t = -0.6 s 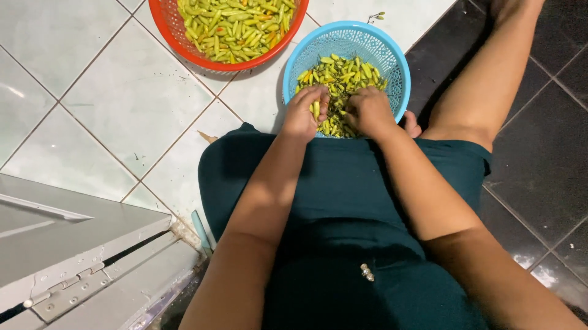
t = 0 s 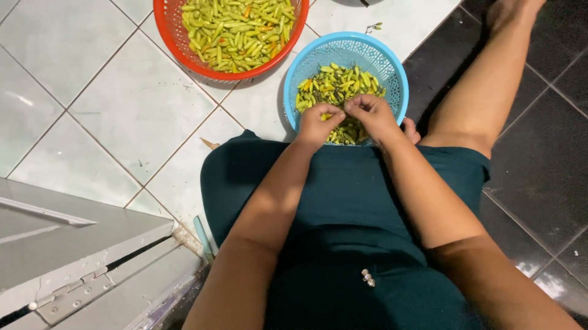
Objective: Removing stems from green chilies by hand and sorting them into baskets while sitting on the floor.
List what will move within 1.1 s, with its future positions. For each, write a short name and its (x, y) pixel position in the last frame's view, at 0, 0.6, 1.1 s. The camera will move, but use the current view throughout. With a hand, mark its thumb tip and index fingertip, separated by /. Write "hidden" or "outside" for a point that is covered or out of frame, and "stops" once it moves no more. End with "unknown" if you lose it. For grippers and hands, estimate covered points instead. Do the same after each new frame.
left hand: (342, 113)/(340, 112) (322, 99)/(327, 101) (325, 99)/(331, 103)
right hand: (346, 108)/(347, 108) (362, 102)/(364, 101) (356, 83)/(359, 82)

